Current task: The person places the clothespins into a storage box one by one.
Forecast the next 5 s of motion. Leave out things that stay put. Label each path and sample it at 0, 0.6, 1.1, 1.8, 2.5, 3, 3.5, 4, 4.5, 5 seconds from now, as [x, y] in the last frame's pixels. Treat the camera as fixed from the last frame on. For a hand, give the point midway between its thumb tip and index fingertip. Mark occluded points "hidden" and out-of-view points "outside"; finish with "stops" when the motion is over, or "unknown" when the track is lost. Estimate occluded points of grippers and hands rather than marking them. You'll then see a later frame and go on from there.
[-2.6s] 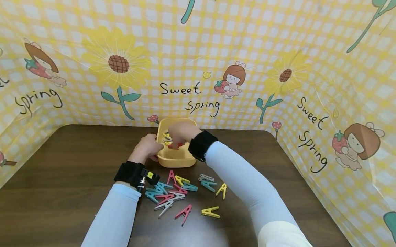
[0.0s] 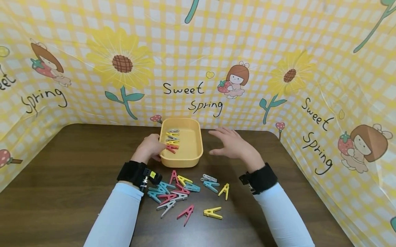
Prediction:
yellow clothespin: [225, 191] [225, 191] [224, 190] [226, 187] [226, 183] [227, 178] [224, 169] [195, 140] [170, 146] [170, 146]
right hand: [203, 142] [217, 182] [216, 193] [218, 190] [219, 187] [219, 179] [215, 170] [189, 140] [170, 146] [166, 152]

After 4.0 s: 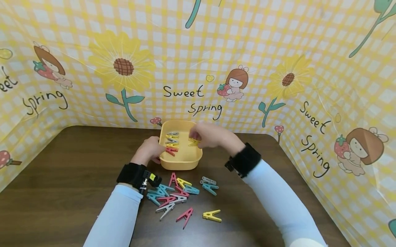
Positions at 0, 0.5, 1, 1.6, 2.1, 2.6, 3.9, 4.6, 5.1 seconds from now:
yellow clothespin: [194, 142] [170, 148] stops
right hand: [188, 142] [170, 148] [166, 154] [170, 145] [174, 127] [196, 138] [200, 180] stops

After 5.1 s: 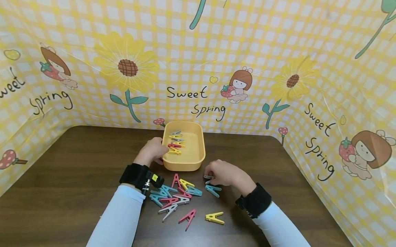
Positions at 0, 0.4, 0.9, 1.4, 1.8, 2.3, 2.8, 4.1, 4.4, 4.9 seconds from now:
gray clothespin: [209, 179] [209, 179] [209, 178] [205, 170] [190, 147] [173, 149] hidden [173, 155] stops
right hand: [202, 180] [203, 180] [202, 178] [199, 170] [184, 149] [176, 151] [171, 154] [201, 146] [210, 167] [209, 188]

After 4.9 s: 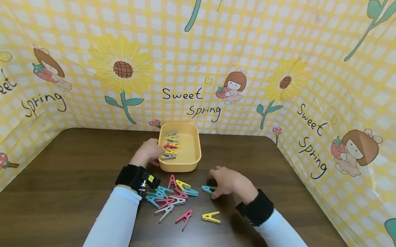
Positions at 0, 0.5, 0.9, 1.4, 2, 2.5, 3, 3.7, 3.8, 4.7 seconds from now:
teal clothespin: [209, 189] [209, 188] [209, 188] [213, 181] [216, 163] [198, 145] [176, 151] [166, 159] stops
right hand: [205, 188] [207, 189] [206, 190] [209, 183] [212, 166] [193, 147] [176, 152] [169, 156] [168, 156] [165, 154]

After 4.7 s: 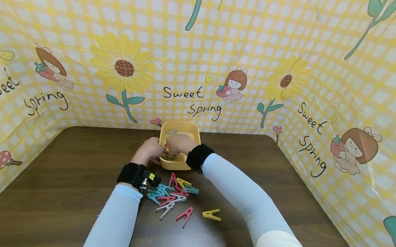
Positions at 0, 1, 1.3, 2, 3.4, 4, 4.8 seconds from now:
yellow clothespin: [212, 215] [212, 215] [212, 215] [212, 215] [208, 203] [207, 195] [178, 137]
right hand: [166, 152] [184, 140] [196, 157] [200, 194] [205, 205] [206, 196] [182, 137]

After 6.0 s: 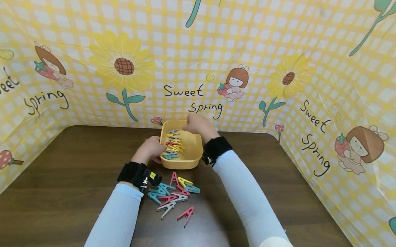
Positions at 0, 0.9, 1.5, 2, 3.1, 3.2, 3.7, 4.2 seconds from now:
teal clothespin: [158, 191] [158, 191] [158, 191] [158, 191] [158, 191] [158, 190] [161, 187] [179, 148]
left hand: [159, 145] [160, 145] [156, 134] [166, 140] [151, 189] [150, 189] [153, 186] [171, 149]
right hand: [181, 129] [193, 145] stops

